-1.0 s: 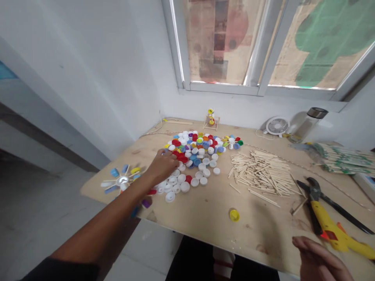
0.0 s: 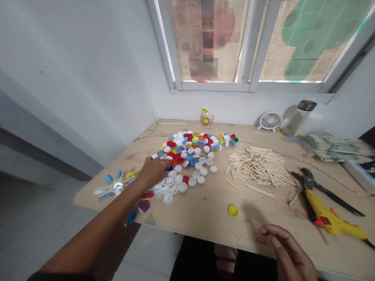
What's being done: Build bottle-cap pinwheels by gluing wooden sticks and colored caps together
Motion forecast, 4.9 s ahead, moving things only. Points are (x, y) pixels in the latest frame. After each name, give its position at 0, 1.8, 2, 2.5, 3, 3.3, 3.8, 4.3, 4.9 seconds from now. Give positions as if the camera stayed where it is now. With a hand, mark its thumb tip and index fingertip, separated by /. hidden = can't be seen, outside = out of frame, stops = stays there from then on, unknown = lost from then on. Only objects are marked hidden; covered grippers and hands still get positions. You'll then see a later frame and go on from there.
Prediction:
white bottle cap: hidden hidden hidden hidden hidden hidden (172, 213) (172, 207) (211, 214)
left hand: (170, 173)/(169, 167) (217, 182)/(220, 172) (212, 175)/(218, 171) (201, 173)/(206, 175) (185, 171)/(190, 166) (185, 176)/(193, 169) (174, 218)/(180, 207) (174, 209)/(179, 202) (211, 217)/(217, 207)

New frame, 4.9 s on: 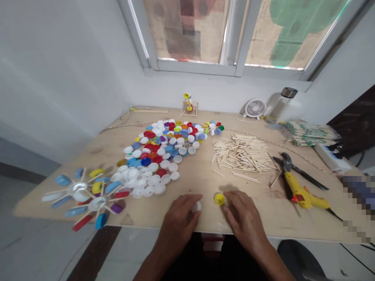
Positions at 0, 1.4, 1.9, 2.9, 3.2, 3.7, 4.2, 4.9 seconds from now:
yellow bottle cap: (219, 199) (207, 197) (203, 202) hidden hidden hidden hidden (203, 178)
white bottle cap: (197, 207) (197, 197) (196, 199) (194, 194) (193, 196) (193, 196) (193, 196) (194, 171)
left hand: (197, 210)/(203, 198) (196, 202)/(203, 187) (190, 205)/(197, 186) (191, 141)/(189, 137) (192, 141)/(192, 135) (188, 147)/(188, 142) (192, 146)/(192, 141) (164, 201)/(165, 189)
right hand: (226, 207)/(223, 196) (210, 202)/(202, 190) (202, 203)/(194, 195) (197, 198)/(194, 195) (196, 201)/(194, 195) (194, 201)/(194, 195) (195, 201)/(194, 195) (198, 176)/(195, 171)

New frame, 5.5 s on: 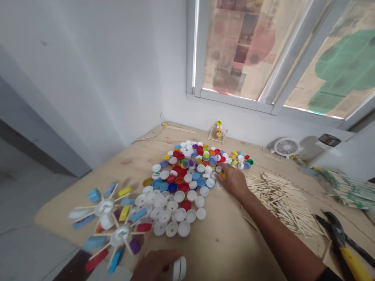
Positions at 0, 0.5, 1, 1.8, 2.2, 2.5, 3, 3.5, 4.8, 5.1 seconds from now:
white cap hub with hole: (183, 242) (168, 238) hidden hidden hidden hidden hidden (170, 254) (234, 273) (234, 279)
right hand: (218, 175)/(217, 167) (225, 192)/(220, 186) outside/(238, 271) outside/(262, 278) outside outside outside outside (297, 247)/(290, 241) (292, 241)/(290, 245)

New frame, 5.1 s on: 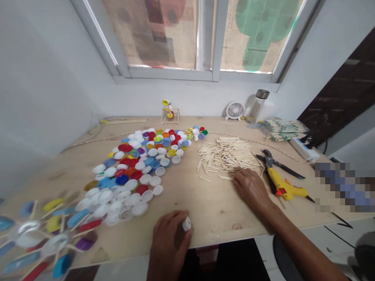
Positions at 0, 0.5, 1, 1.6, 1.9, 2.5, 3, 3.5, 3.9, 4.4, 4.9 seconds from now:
white cap hub with hole: (187, 224) (183, 219) (177, 217) (176, 213) (176, 212) (188, 208) stops
short wooden stick: hidden hidden hidden hidden hidden (199, 204) (199, 206) (199, 206) (198, 205) (197, 206) (206, 196)
left hand: (186, 229)/(186, 216) (184, 226)/(180, 216) (175, 227)/(175, 213) (175, 220)/(174, 205) (175, 220)/(175, 205) (187, 212)/(191, 198) (185, 211)/(192, 201) stops
right hand: (235, 179)/(235, 183) (243, 176)/(242, 179) (221, 173)/(221, 176) (212, 170)/(213, 172) (211, 170)/(212, 173) (203, 204)/(200, 208) (201, 205)/(198, 209) (201, 205)/(199, 211) (200, 206)/(198, 209) (200, 206)/(198, 208) (210, 194)/(213, 200)

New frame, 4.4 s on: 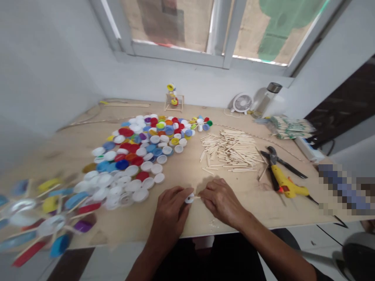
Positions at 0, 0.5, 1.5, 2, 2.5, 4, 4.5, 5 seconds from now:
short wooden stick: (198, 197) (207, 188) (211, 188) stops
yellow hot glue gun: (285, 182) (285, 182) (284, 182) (265, 200) (219, 215) (217, 217) (223, 216) (222, 218)
left hand: (187, 203)/(193, 193) (189, 203)/(192, 192) (188, 204)/(193, 194) (188, 203)/(191, 192) (188, 202)/(191, 195) (189, 203)/(192, 197) (189, 202)/(191, 196) (194, 187)/(196, 186)
right hand: (202, 198)/(199, 200) (213, 187)/(215, 193) (293, 191)/(285, 179) (257, 204)/(257, 200) (211, 222)/(221, 228) (210, 223)/(219, 229) (214, 224)/(223, 232) (215, 227)/(223, 232)

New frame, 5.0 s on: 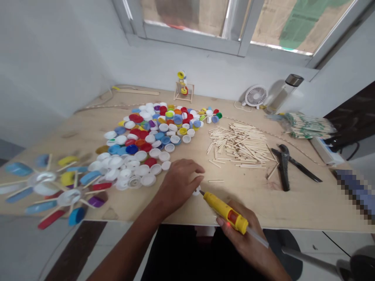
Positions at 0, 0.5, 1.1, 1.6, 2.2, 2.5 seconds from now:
short wooden stick: (216, 180) (218, 178) (187, 187) (191, 192) stops
left hand: (200, 178)/(203, 177) (210, 179)/(212, 183) (187, 193)/(189, 190) (188, 195)/(193, 191) stops

